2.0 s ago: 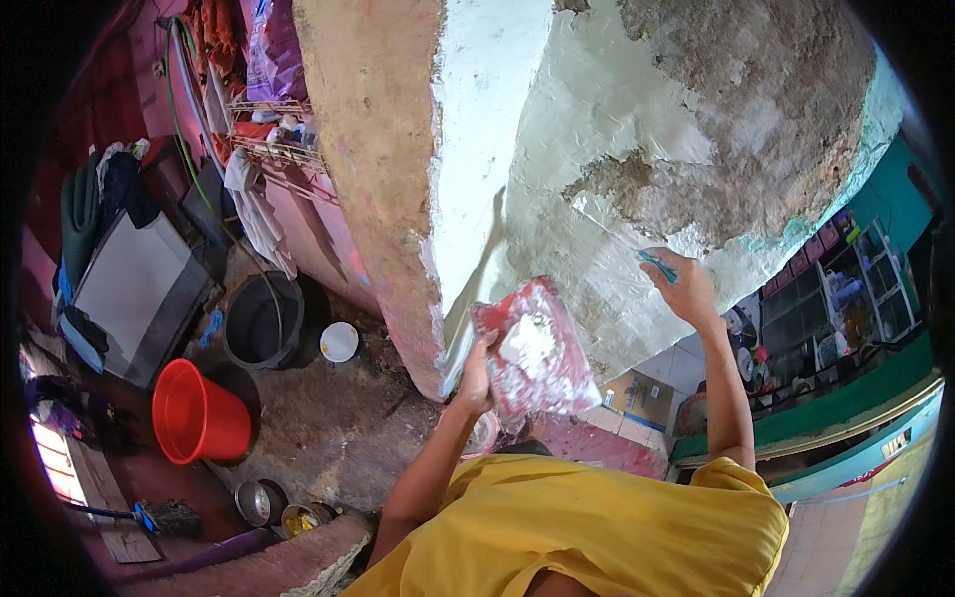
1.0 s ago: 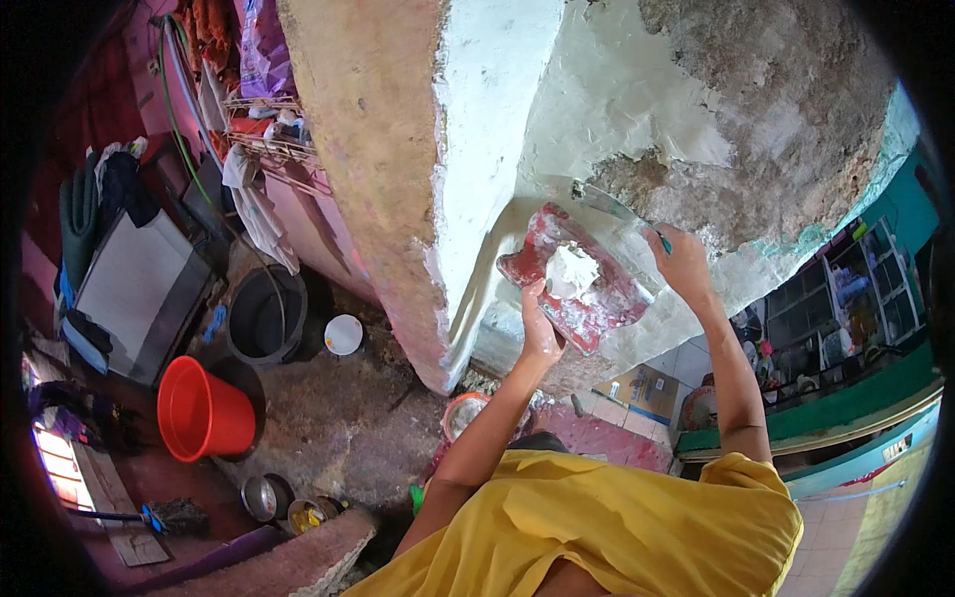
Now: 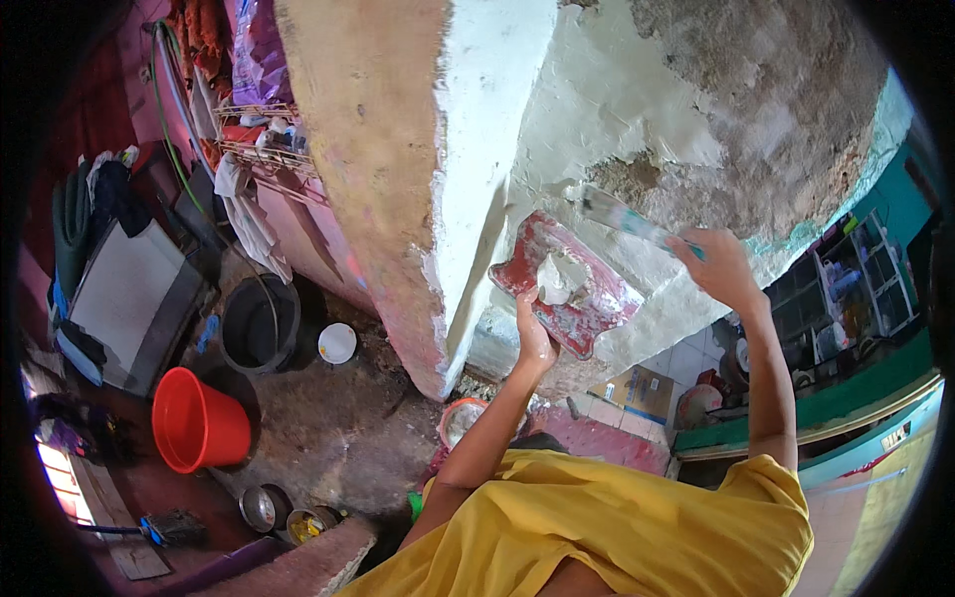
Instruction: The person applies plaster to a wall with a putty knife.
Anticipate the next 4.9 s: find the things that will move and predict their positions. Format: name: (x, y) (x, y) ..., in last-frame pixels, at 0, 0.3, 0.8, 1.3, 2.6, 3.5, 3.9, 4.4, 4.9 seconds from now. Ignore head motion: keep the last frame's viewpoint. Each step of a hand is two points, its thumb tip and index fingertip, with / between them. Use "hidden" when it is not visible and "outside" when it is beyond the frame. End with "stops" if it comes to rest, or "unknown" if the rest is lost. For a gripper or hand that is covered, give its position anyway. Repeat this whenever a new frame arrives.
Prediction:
putty knife with teal handle: (639, 225) (619, 211) (661, 228) (618, 214) (605, 229) (621, 215) (627, 222) (619, 179) (604, 200)
left hand: (531, 287)/(555, 274) (530, 298)/(554, 287) (533, 289)/(554, 276) (530, 296)/(552, 283) (526, 298)/(548, 285) stops
right hand: (675, 237)/(688, 252) (647, 224)/(661, 233) (686, 242)/(699, 248) (646, 229)/(663, 232) (627, 260)/(638, 258) (653, 229)/(669, 231) (658, 228)/(680, 224) (647, 170)/(670, 161) (631, 193)/(654, 178)

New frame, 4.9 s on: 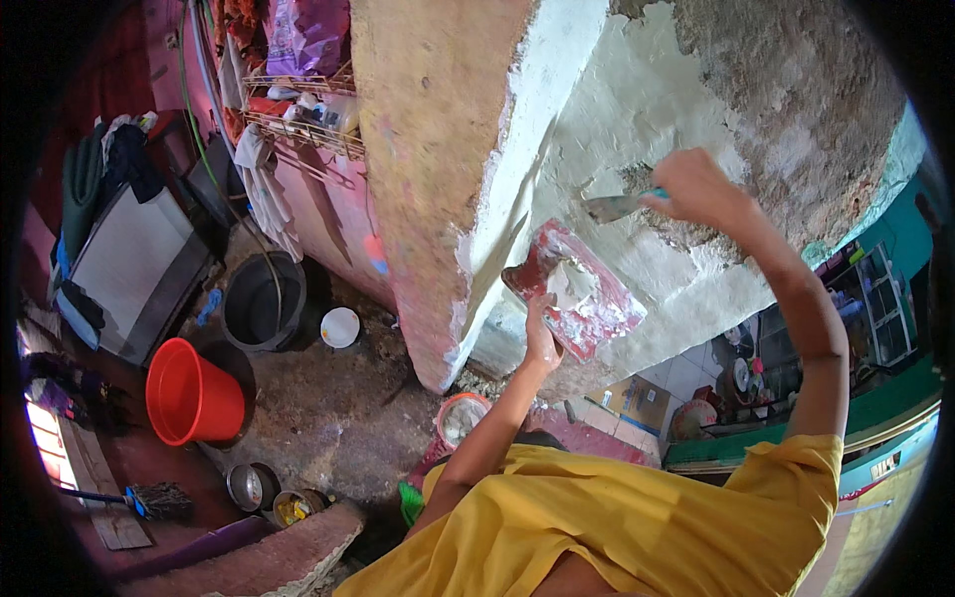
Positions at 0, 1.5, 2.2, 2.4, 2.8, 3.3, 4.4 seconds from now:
putty knife with teal handle: (627, 204) (590, 186) (594, 166) (602, 144) (594, 177) (600, 172) (640, 115)
right hand: (653, 200)/(675, 188) (609, 179)/(626, 162) (609, 157)/(631, 140) (620, 130)/(647, 120) (612, 167)/(634, 150) (627, 160)/(649, 143) (657, 117)/(687, 105)

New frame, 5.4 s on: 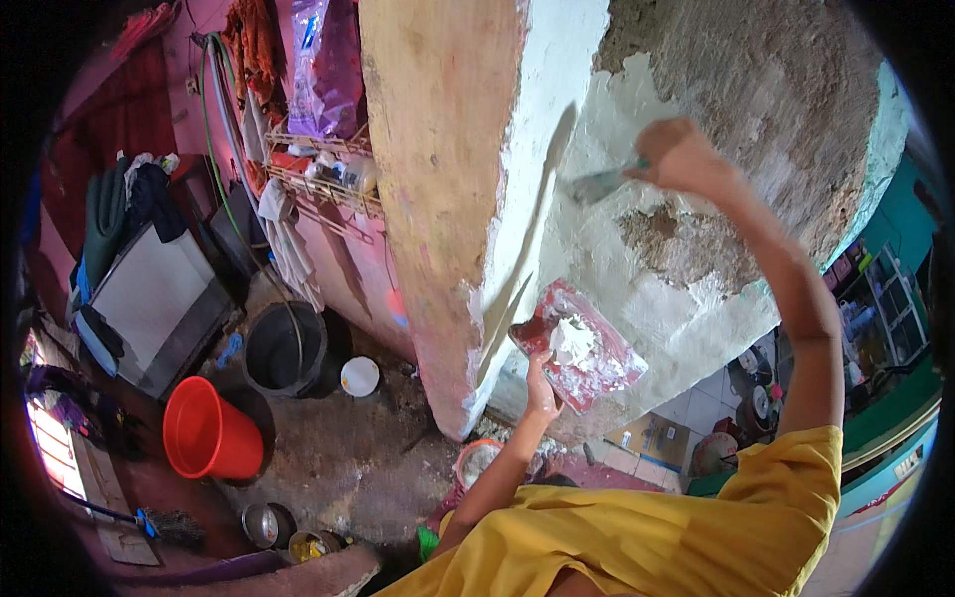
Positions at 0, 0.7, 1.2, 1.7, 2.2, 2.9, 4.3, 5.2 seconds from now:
putty knife with teal handle: (609, 181) (595, 405) (602, 411) (564, 397) (535, 439) (604, 234) (596, 240) (597, 247)
red plastic board with white plaster: (577, 345) (533, 427) (488, 456) (456, 471) (444, 467) stops
left hand: (544, 352)/(563, 344) (472, 414)/(502, 403) (428, 448)/(447, 442) (412, 418)/(435, 420) (399, 436)/(421, 433) (396, 462)/(412, 449) stops
right hand: (629, 173)/(651, 154) (623, 401)/(626, 407) (631, 405)/(631, 399) (595, 375)/(590, 360) (579, 426)/(558, 411) (632, 247)/(641, 255) (626, 258)/(635, 261) (627, 262)/(635, 265)

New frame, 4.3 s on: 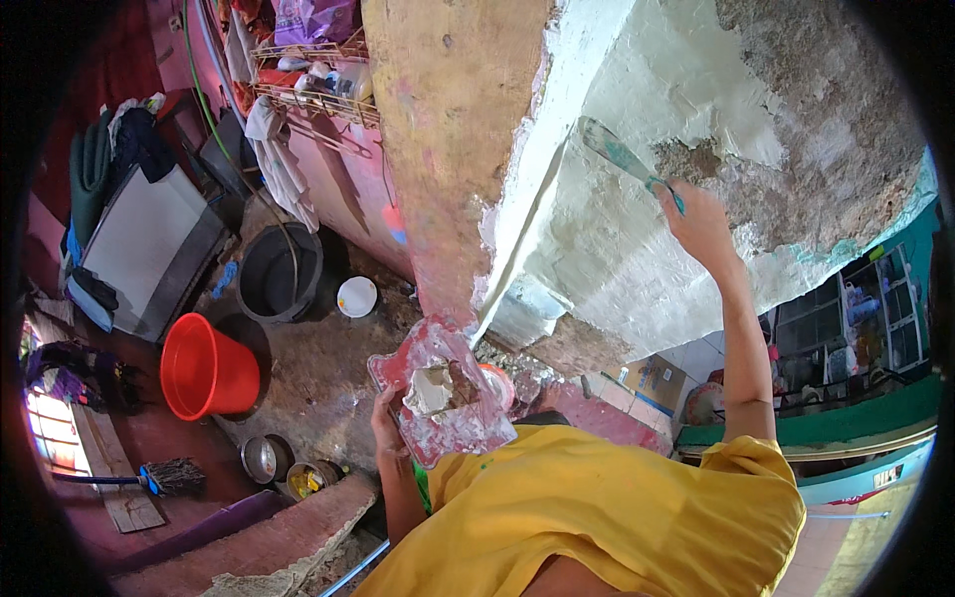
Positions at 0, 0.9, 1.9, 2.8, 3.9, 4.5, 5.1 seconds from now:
putty knife with teal handle: (633, 164) (630, 173) (633, 157) (648, 157) (665, 167) (637, 149) (632, 167)
right hand: (665, 190)/(673, 195) (663, 195)/(671, 200) (668, 180)/(680, 187) (683, 179)/(694, 187) (697, 191)/(705, 195) (669, 170)/(679, 175) (664, 191)/(675, 198)

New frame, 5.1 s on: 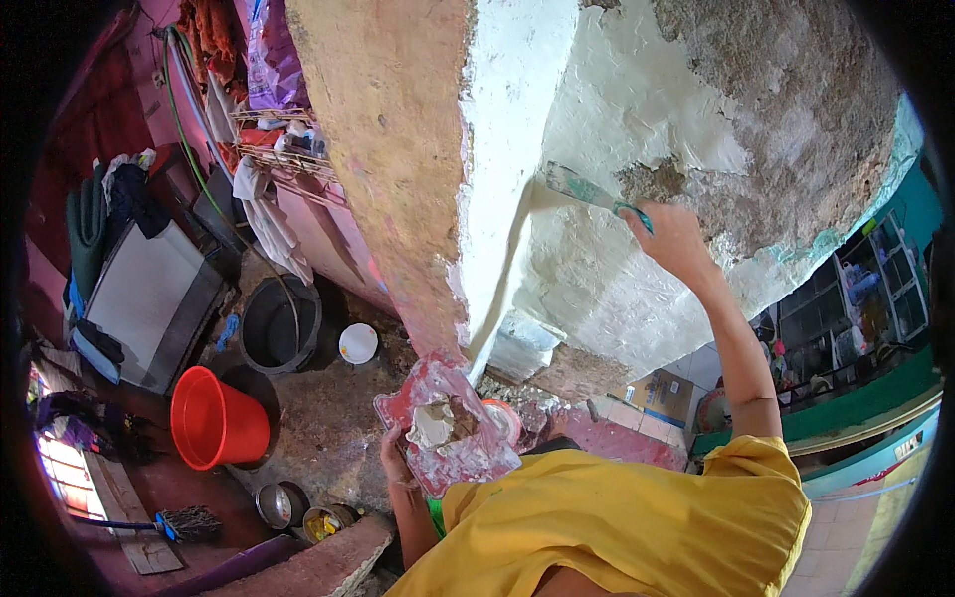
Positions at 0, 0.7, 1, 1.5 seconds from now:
putty knife with teal handle: (597, 196) (590, 202) (617, 207) (584, 200)

